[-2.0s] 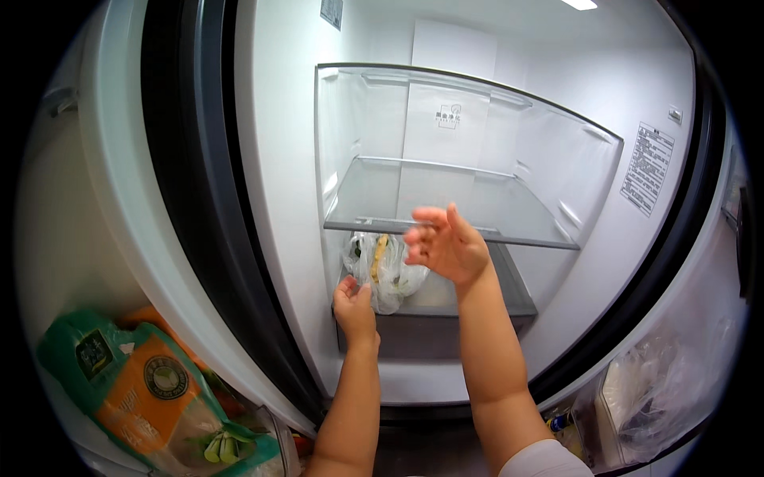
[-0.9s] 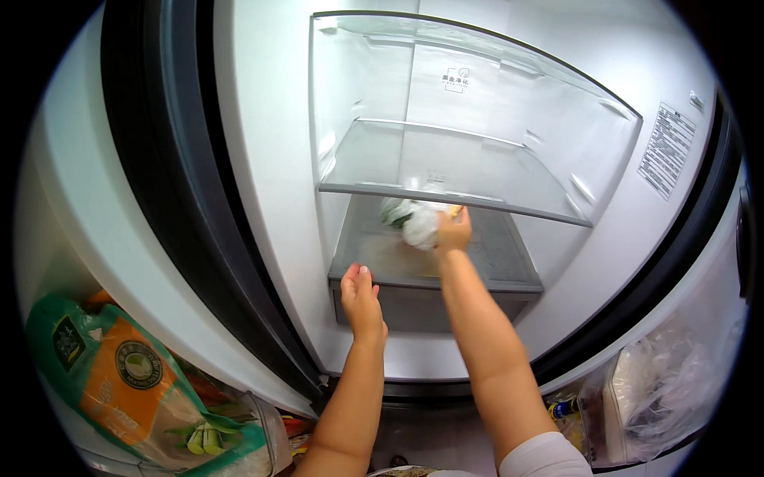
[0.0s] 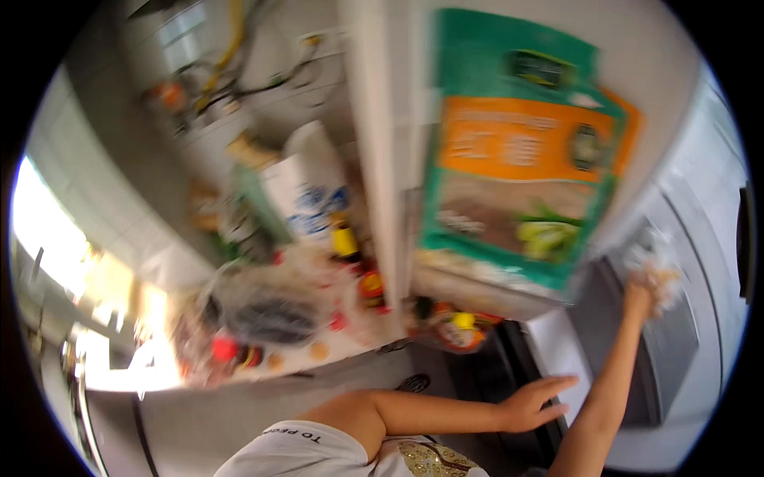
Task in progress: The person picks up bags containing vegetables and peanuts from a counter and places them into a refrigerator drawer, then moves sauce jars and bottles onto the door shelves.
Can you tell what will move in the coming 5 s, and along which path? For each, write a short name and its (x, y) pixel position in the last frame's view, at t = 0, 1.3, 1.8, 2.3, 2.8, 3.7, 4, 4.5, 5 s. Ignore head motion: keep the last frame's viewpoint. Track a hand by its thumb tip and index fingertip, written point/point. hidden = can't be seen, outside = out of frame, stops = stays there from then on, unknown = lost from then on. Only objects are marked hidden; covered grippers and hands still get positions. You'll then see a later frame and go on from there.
sealed clear pack of red peanuts: hidden (174, 337) (186, 335) (174, 334) (104, 323) (146, 373) (143, 367) (104, 356) (104, 356)
orange-printed plastic bag of peanuts: hidden (150, 365) (150, 365) (150, 365) (150, 365) (189, 357) (165, 350) (157, 346) (174, 354)
left hand: (562, 408)/(574, 378) (199, 379)/(188, 364) (187, 343)/(182, 341) (185, 342)/(184, 338) (144, 348)/(154, 344) (164, 380)/(171, 376) (165, 373)/(166, 368) (156, 334)/(150, 329) (168, 323)/(167, 321)
right hand: (639, 275)/(654, 265) (210, 392)/(203, 380) (212, 335)/(230, 325) (198, 336)/(210, 331) (144, 322)/(156, 316) (198, 364)/(199, 360) (173, 333)/(175, 341) (165, 345)/(167, 342) (170, 355)/(171, 348)

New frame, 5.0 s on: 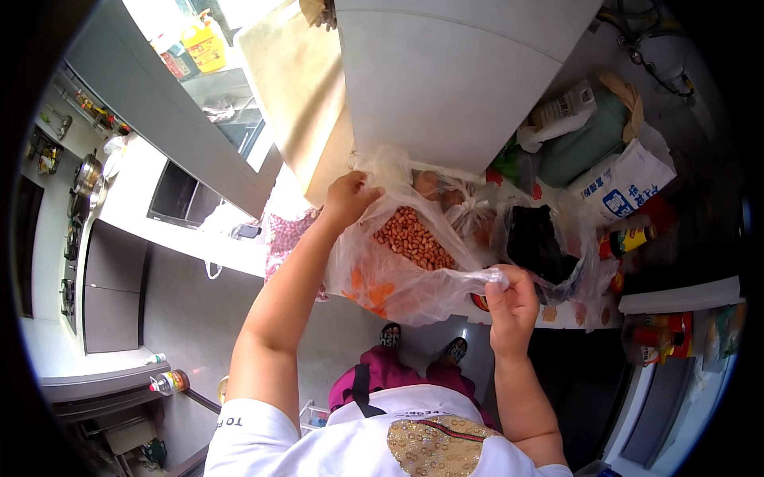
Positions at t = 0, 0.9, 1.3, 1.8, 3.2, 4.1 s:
sealed clear pack of red peanuts: (286, 244) (286, 244) (286, 244) (286, 244) (299, 260) (434, 336)
orange-printed plastic bag of peanuts: (403, 253) (421, 289) (428, 295) (380, 250) (397, 302) (504, 336)
left hand: (379, 189)/(364, 179) (464, 237)/(452, 226) (450, 266)/(439, 252) (438, 296)/(433, 230) (294, 256)/(290, 254) (356, 333)/(388, 296)
right hand: (490, 287)/(495, 274) (418, 239)/(428, 184) (414, 249)/(423, 198) (409, 226)/(395, 206) (424, 280)/(431, 267) (586, 333)/(561, 308)

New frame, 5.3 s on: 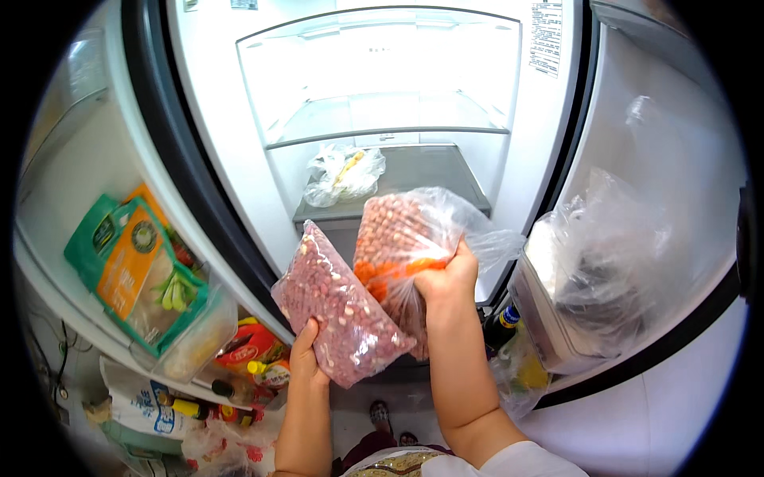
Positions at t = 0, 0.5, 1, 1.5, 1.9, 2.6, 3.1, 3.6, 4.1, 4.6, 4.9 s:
sealed clear pack of red peanuts: (338, 310) (376, 193) (382, 181) (374, 174) (378, 179) (379, 181) (391, 167) (392, 181) (390, 176) stops
orange-printed plastic bag of peanuts: (408, 244) (432, 177) (448, 170) (443, 173) (439, 186) (437, 172) (454, 177) (447, 178) stops
left hand: (312, 321)/(323, 304) (359, 195)/(368, 195) (369, 183)/(369, 182) (365, 171)/(359, 169) (371, 175)/(371, 178) (366, 174)/(368, 176) (379, 153)/(379, 152) (374, 172)/(364, 166) (404, 198)/(386, 172) (367, 328)/(372, 319) (319, 424)/(311, 416)
right hand: (455, 225)/(428, 206) (468, 163)/(457, 149) (482, 140)/(466, 138) (471, 136)/(458, 133) (444, 156)/(455, 148) (435, 193)/(439, 171) (457, 184)/(477, 186) (428, 207)/(443, 196) (405, 244)/(417, 228) (371, 332)/(372, 331) (311, 420)/(312, 419)

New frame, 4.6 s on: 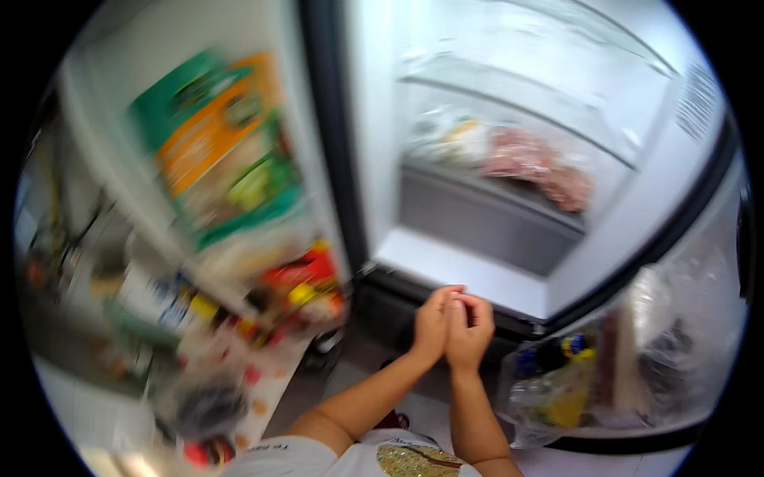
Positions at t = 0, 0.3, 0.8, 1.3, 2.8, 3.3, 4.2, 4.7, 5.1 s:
clear bag of round brown items: hidden hidden (176, 443) (176, 443) (236, 424) (435, 313) (476, 65) stops
left hand: (452, 296)/(459, 289) (355, 371)/(351, 361) (251, 455)/(232, 439) (189, 458)/(174, 454) (227, 426)/(257, 422) (409, 304)/(450, 300) (457, 121)/(467, 126) (466, 165)/(469, 160) (339, 322)/(328, 311)
right hand: (457, 302)/(457, 300) (351, 365)/(351, 364) (232, 429)/(218, 409) outside/(185, 463) (236, 466)/(230, 455) (454, 353)/(466, 330) (482, 48)/(493, 38) (511, 181)/(556, 162) (600, 453)/(608, 452)

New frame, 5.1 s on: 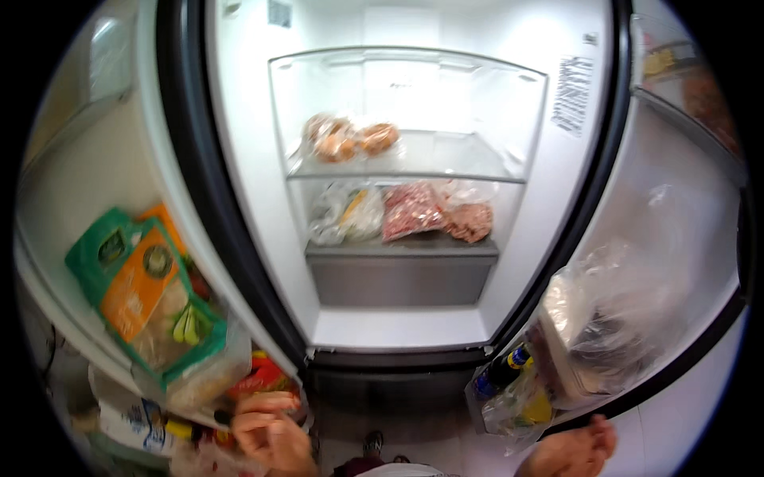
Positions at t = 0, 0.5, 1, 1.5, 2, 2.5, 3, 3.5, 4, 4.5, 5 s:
sauce jar with red-and-yellow lid and yellow label: (230, 435) (230, 435) (230, 435) (239, 432) (231, 434) (196, 469) outside (169, 456) (168, 457) (185, 446) (190, 457)
left hand: (282, 425)/(271, 418) (189, 403)/(163, 394) (193, 435)/(175, 438) (254, 442)/(217, 428) (246, 441)/(218, 434) outside/(187, 448) outside/(205, 449) outside/(148, 429) outside/(144, 437) outside/(152, 451) (165, 461)/(183, 439)
right hand: (582, 442)/(592, 436) (632, 405)/(652, 385) outside outside outside/(284, 466) outside/(261, 473) outside/(259, 471) (269, 476)/(251, 443) (187, 476)/(159, 423) (200, 465)/(175, 413) outside/(173, 434)

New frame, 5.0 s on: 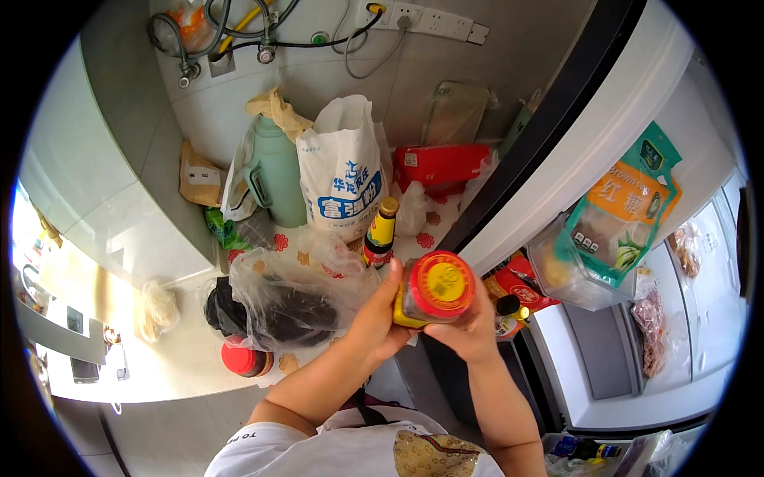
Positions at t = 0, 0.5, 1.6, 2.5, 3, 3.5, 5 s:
sauce jar with red-and-yellow lid and yellow label: (433, 290) (437, 317) (500, 373) (583, 415) (563, 404) (555, 428) (655, 351)
left hand: (384, 260)/(424, 262) (376, 287)/(410, 278) (469, 318)/(502, 337) (557, 348)/(570, 370) (555, 365)/(568, 383) (543, 371)/(554, 386) (626, 274)/(627, 261)
right hand: (427, 329)/(452, 259) (405, 346)/(452, 292) (474, 401)/(513, 352) (585, 429)/(592, 401) (556, 413)/(586, 392) (540, 442)/(564, 417) (638, 369)/(663, 331)

